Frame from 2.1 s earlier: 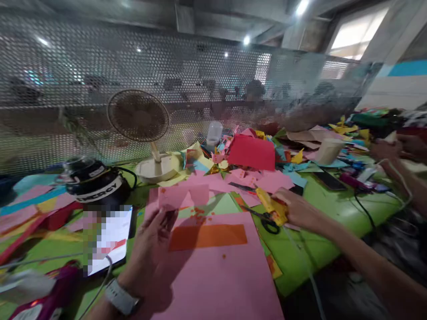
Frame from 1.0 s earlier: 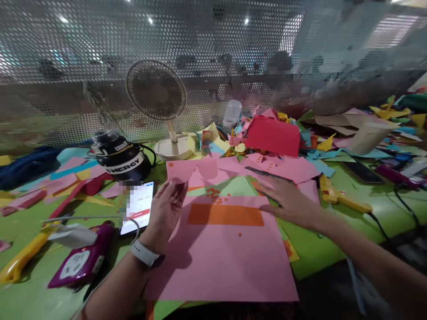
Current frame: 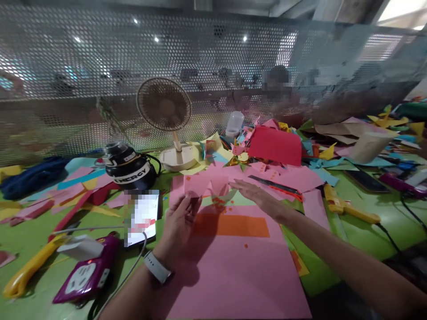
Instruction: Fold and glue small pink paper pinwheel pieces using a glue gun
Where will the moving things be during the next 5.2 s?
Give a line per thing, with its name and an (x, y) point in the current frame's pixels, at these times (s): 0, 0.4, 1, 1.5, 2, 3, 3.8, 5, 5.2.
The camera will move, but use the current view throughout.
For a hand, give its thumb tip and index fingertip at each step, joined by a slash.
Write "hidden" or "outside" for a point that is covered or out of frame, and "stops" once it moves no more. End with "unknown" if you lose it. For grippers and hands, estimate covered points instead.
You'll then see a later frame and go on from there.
pink paper strip with orange dots: (206, 184) (203, 184) (204, 187) (202, 185) (205, 185) (197, 187) (204, 191) stops
left hand: (191, 194)/(188, 196) (189, 193)/(186, 194) (192, 194)/(188, 195) (190, 193)/(187, 194) (192, 194)/(188, 196) (197, 196)/(194, 197) (202, 197)/(202, 201) stops
right hand: (239, 189)/(228, 183) (230, 219)/(227, 200) (240, 182)/(227, 177) (225, 224)/(223, 205) (240, 179)/(225, 182) (200, 190)/(196, 182) (208, 184)/(205, 184) (203, 194)/(202, 193) (202, 194)/(202, 194)

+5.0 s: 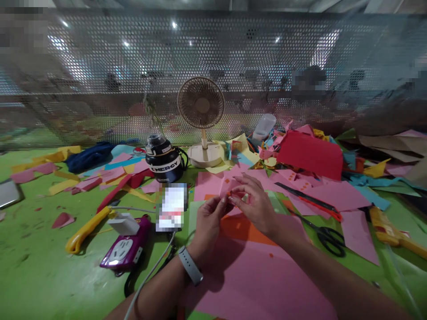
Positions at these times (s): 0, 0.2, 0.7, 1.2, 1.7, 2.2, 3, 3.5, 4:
pink paper strip with orange dots: (230, 189) (230, 190) (231, 190) (234, 192) (235, 192) (237, 193) (241, 196) (241, 191) (239, 190)
left hand: (231, 198)/(230, 200) (231, 199)/(230, 199) (233, 199)/(234, 200) (235, 201)/(236, 203) (234, 203)/(235, 203) (234, 202)/(235, 203) (237, 204)/(239, 206) (228, 197)/(228, 199) (226, 197)/(221, 197)
right hand: (231, 195)/(230, 194) (231, 195)/(230, 195) (235, 192)/(233, 194) (238, 190)/(236, 192) (239, 190)/(235, 192) (239, 190)/(237, 187) (236, 191)/(237, 177) (279, 179)/(270, 169) (395, 234)/(375, 218)

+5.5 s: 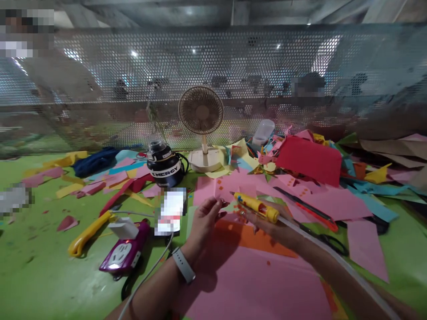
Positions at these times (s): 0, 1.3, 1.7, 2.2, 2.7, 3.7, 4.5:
yellow hot glue gun: hidden (257, 211) (257, 211) (258, 211) (259, 211) (349, 232) (404, 257)
left hand: (224, 201)/(222, 201) (228, 204)/(230, 204) (228, 204)/(230, 203) (228, 204)/(230, 203) (229, 204)/(231, 203) (223, 201)/(220, 200) (218, 197)/(213, 197)

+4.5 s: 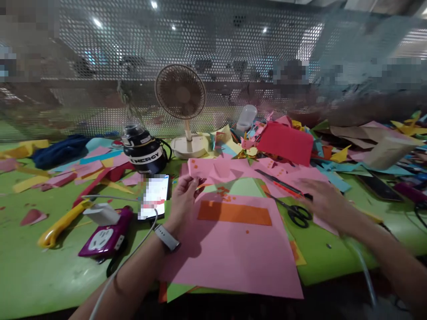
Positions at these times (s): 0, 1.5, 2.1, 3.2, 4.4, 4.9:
pink paper strip with orange dots: (209, 168) (209, 173) (210, 174) (220, 182) stops
left hand: (201, 179)/(197, 180) (208, 182)/(205, 184) (209, 183)/(208, 184) (210, 182)/(213, 189) (212, 185)/(210, 195) unknown

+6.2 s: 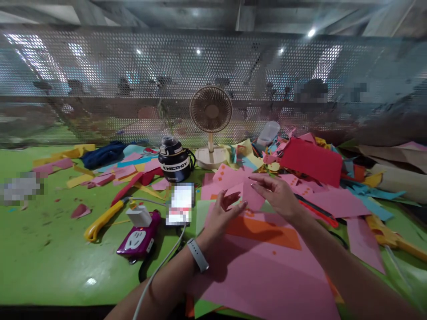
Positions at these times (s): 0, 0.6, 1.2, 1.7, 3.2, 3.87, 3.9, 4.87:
pink paper strip with orange dots: (243, 188) (245, 181) (236, 190) (230, 195) (229, 190) (241, 205) (241, 205) (236, 202)
left hand: (244, 201)/(235, 190) (240, 198)/(240, 202) (240, 197)/(243, 199) (241, 200)/(239, 204) (249, 207)/(240, 197) (258, 219)/(252, 207) (258, 220)/(252, 208) (249, 209)/(243, 203)
right hand: (251, 185)/(246, 179) (259, 182)/(254, 177) (249, 189)/(244, 187) (274, 198)/(268, 191) (395, 245)/(383, 232) (243, 197)/(241, 200) (243, 197)/(241, 199) (406, 260)/(384, 232)

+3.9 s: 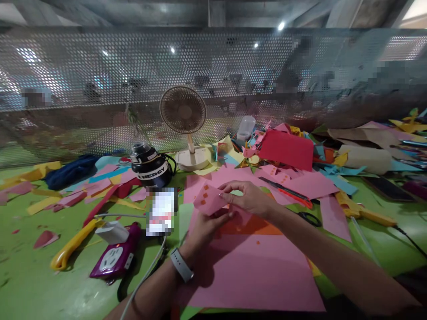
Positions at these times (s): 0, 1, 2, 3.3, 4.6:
pink paper strip with orange dots: (219, 203) (215, 201) (214, 194) (204, 192) (205, 194)
yellow hot glue gun: (356, 210) (356, 210) (361, 194) (243, 192) (244, 195)
left hand: (236, 214)/(231, 203) (228, 205)/(223, 201) (225, 202)/(223, 198) (218, 195)/(216, 194) (220, 197)/(217, 193)
right hand: (219, 195)/(218, 197) (369, 226)/(352, 205) (367, 200)/(366, 196) (246, 204)/(240, 204) (255, 209)/(231, 209)

